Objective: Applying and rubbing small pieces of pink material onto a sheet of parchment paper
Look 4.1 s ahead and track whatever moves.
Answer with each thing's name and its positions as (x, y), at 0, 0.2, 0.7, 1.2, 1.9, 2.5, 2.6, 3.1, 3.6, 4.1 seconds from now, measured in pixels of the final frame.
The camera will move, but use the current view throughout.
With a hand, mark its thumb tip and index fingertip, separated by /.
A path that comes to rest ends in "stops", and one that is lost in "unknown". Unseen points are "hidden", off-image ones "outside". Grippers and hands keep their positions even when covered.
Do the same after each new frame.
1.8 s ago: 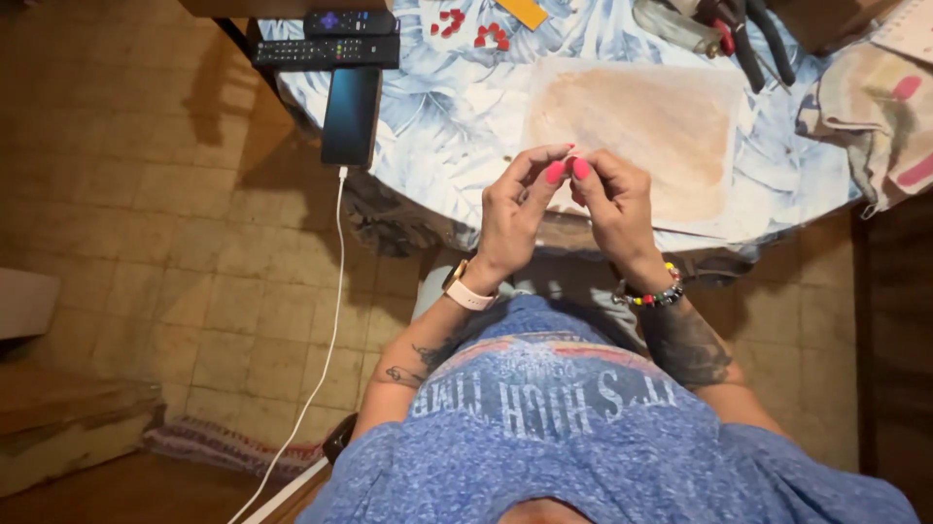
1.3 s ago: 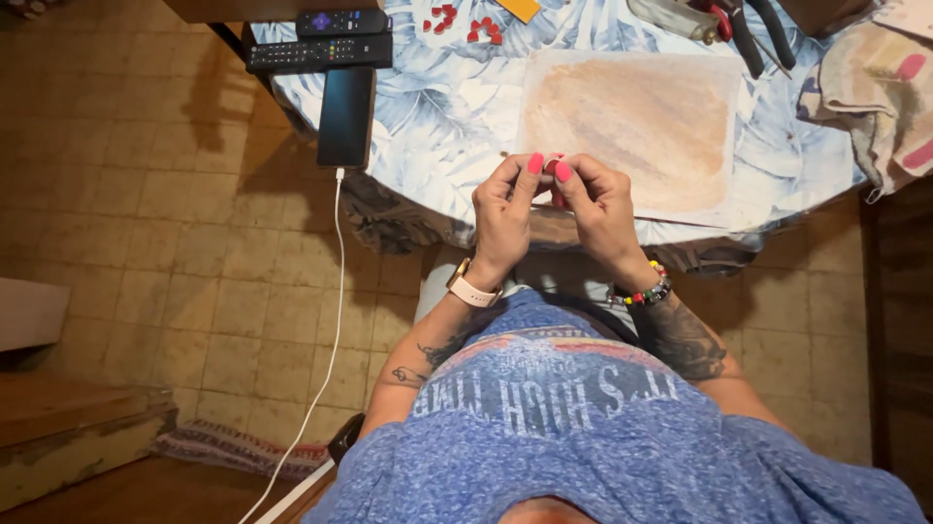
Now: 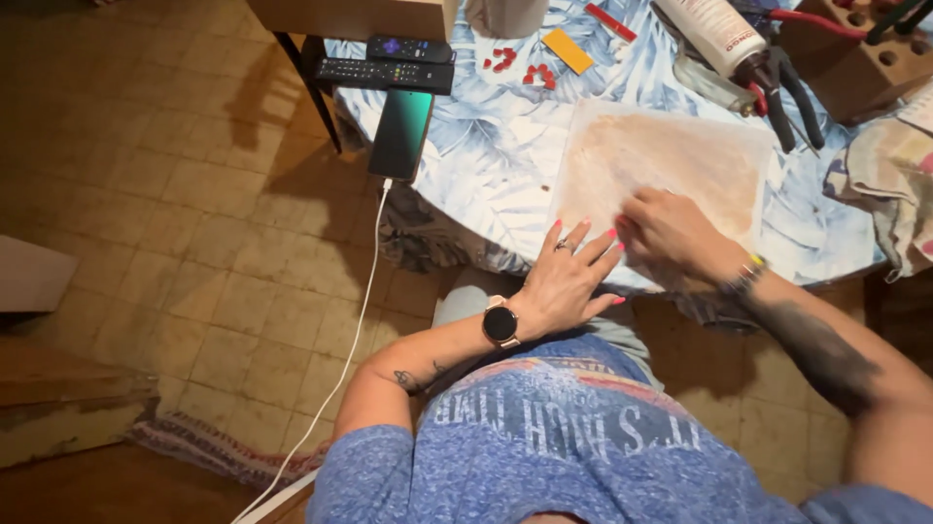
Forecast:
small red piece: hidden hidden hidden hidden (617, 194) (598, 228) (599, 226) (616, 228) (617, 229) hidden
left hand: (613, 300)/(621, 250) (612, 300)/(619, 252) (611, 304)/(618, 252) (610, 306)/(616, 248) (613, 194)/(618, 176) (611, 197)/(620, 208) (607, 194)/(623, 197) (618, 240)/(629, 214) (620, 240)/(627, 215) (609, 307)/(616, 249)
right hand: (626, 232)/(634, 224) (585, 171)/(597, 170) (642, 253)/(645, 238) (685, 238)/(686, 235) (614, 195)/(609, 214) (602, 222)/(598, 241) (605, 223)/(599, 242) (620, 224)/(614, 244) (626, 222)/(617, 249) (689, 267)/(696, 261)

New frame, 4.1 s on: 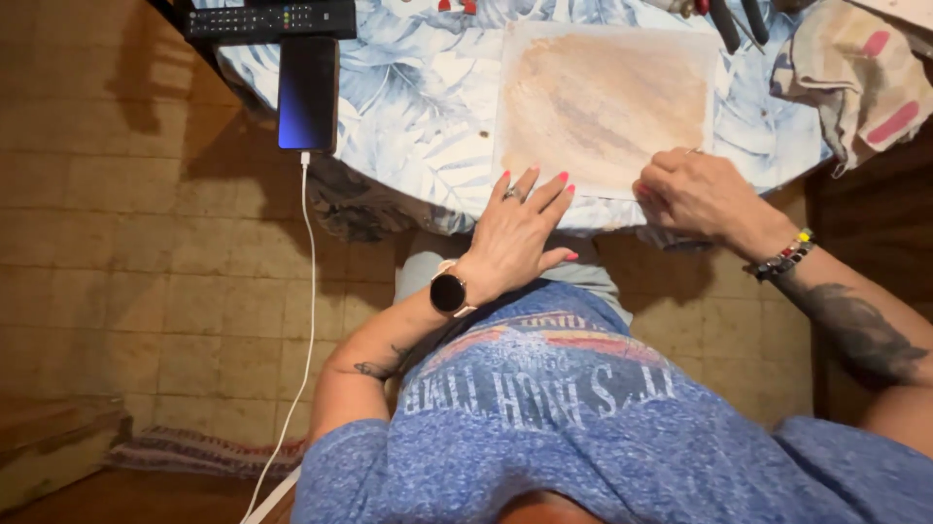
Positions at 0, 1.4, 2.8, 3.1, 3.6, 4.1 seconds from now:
small red piece: hidden hidden (613, 150) (598, 153) (582, 157) hidden
left hand: (571, 255)/(570, 191) (559, 255)/(567, 191) (593, 169)/(602, 108) (591, 173)/(602, 137) (577, 168)/(585, 142) (568, 236)/(566, 189)
right hand: (647, 197)/(654, 188) (605, 193)/(596, 182) (618, 137)/(617, 175) (600, 141)/(603, 174) (587, 149)/(588, 182) (635, 187)/(644, 179)

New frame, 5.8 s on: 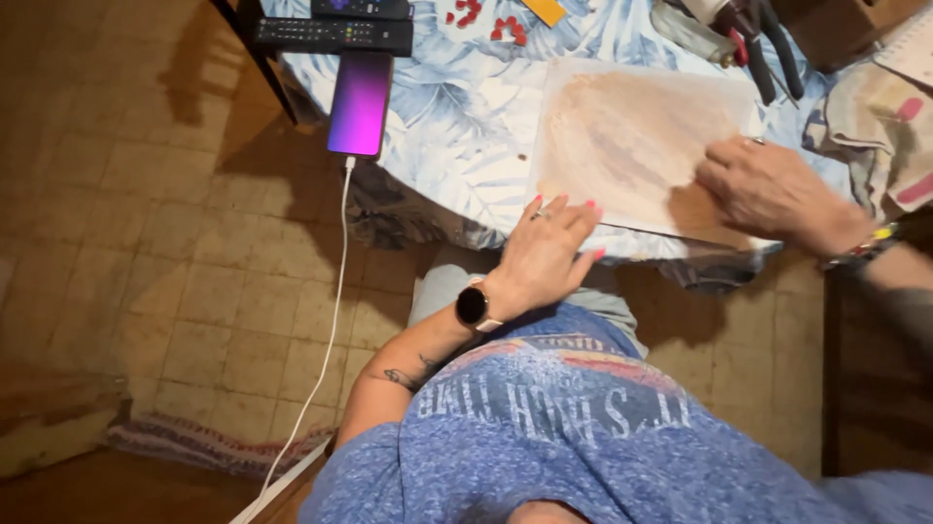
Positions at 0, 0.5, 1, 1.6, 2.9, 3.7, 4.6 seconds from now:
left hand: (599, 251)/(600, 209) (610, 179)/(619, 178) (594, 192)/(619, 181) (602, 220)/(612, 194) (592, 276)/(593, 220) (586, 280)/(592, 225) (584, 274)/(587, 221)
right hand: (706, 195)/(713, 182) (601, 188)/(588, 204) (608, 194)/(588, 210) (600, 205)/(590, 226) (609, 205)/(629, 209) (588, 199)/(593, 189) (551, 119)/(570, 127)

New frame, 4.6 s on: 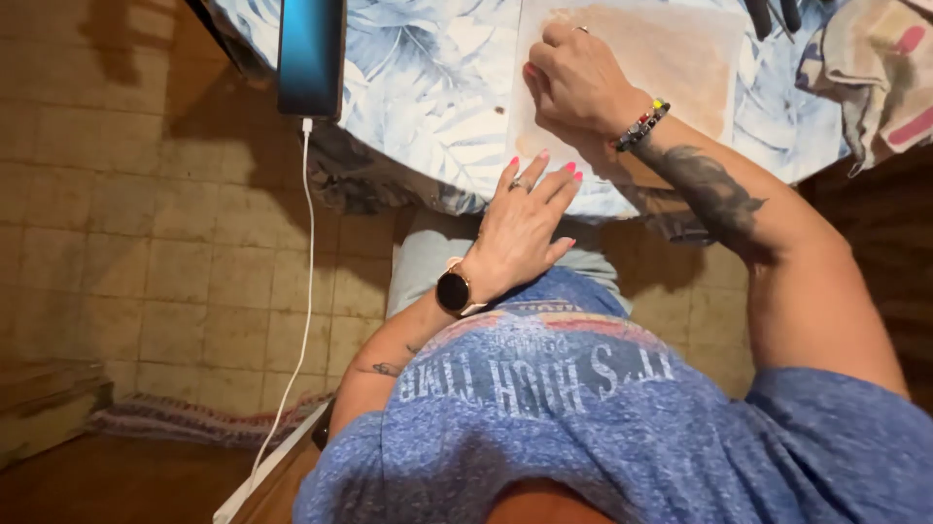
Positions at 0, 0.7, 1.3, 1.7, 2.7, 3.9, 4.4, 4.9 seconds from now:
small red piece: hidden hidden (627, 151) (598, 174) (582, 173) (605, 178) hidden hidden
left hand: (572, 241)/(574, 183) (571, 243)/(576, 183) (588, 203)/(588, 155) (594, 192)/(609, 153) (572, 146)/(585, 166) (610, 188)/(617, 168) (589, 216)/(598, 169) (579, 245)/(584, 180)
right hand: (532, 68)/(552, 76) (535, 81)/(557, 84) (632, 154)/(644, 171) (602, 172)/(605, 194) (592, 168)/(583, 192) (600, 175)/(602, 201) (615, 171)/(619, 182) (551, 96)/(575, 114)

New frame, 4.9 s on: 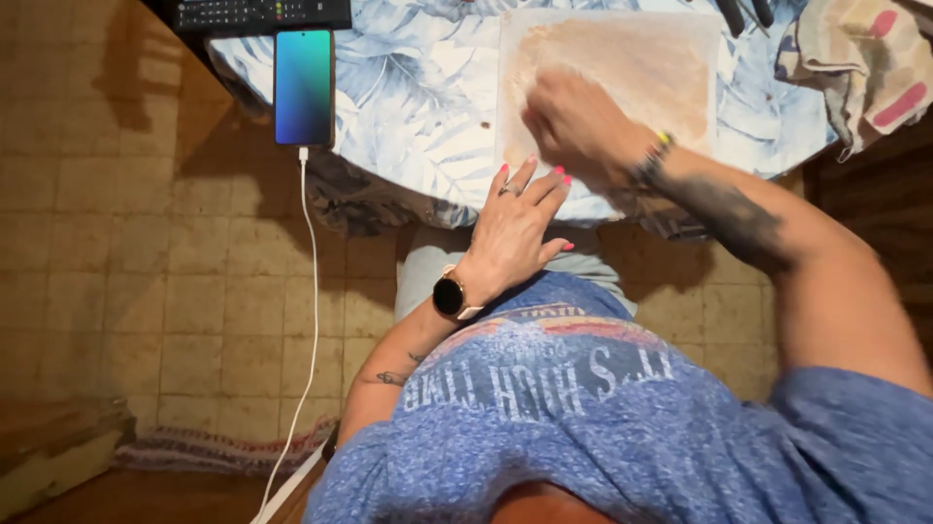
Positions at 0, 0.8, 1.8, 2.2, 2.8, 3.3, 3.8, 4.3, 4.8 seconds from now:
small red piece: hidden hidden hidden (602, 142) (571, 163) (574, 170) (573, 176) hidden hidden
left hand: (568, 247)/(566, 185) (565, 248)/(565, 187) (560, 247)/(563, 184) (569, 205)/(569, 159) (566, 168)/(572, 142) (572, 179)/(578, 159) (573, 186)/(574, 169) (567, 239)/(567, 189) (561, 240)/(564, 190)
right hand: (527, 107)/(552, 122) (517, 94)/(541, 104) (607, 186)/(605, 176) (604, 145)/(610, 155) (572, 158)/(572, 185) (572, 166)/(580, 187) (569, 175)/(573, 195) (629, 185)/(644, 178) (514, 99)/(539, 111)

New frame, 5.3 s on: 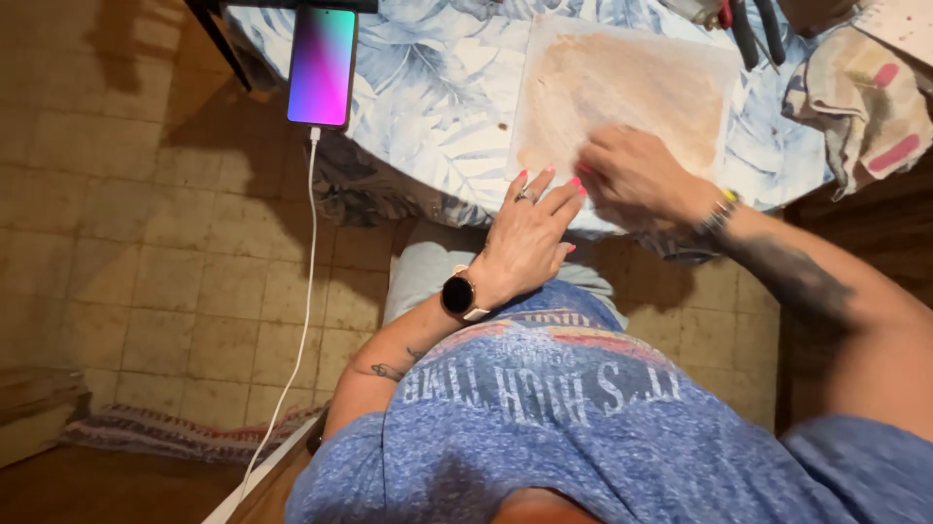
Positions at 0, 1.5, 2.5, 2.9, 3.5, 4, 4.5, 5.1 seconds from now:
left hand: (568, 247)/(581, 199) (563, 250)/(580, 196) (586, 175)/(601, 148) (602, 152)/(606, 168) (593, 196)/(606, 174) (580, 234)/(575, 178) (568, 244)/(573, 181) (566, 245)/(574, 182)
right hand: (583, 170)/(596, 170) (580, 162)/(595, 163) (607, 167)/(592, 187) (596, 176)/(590, 200) (611, 185)/(611, 197) (627, 187)/(633, 181) (600, 177)/(603, 173) (526, 89)/(556, 101)

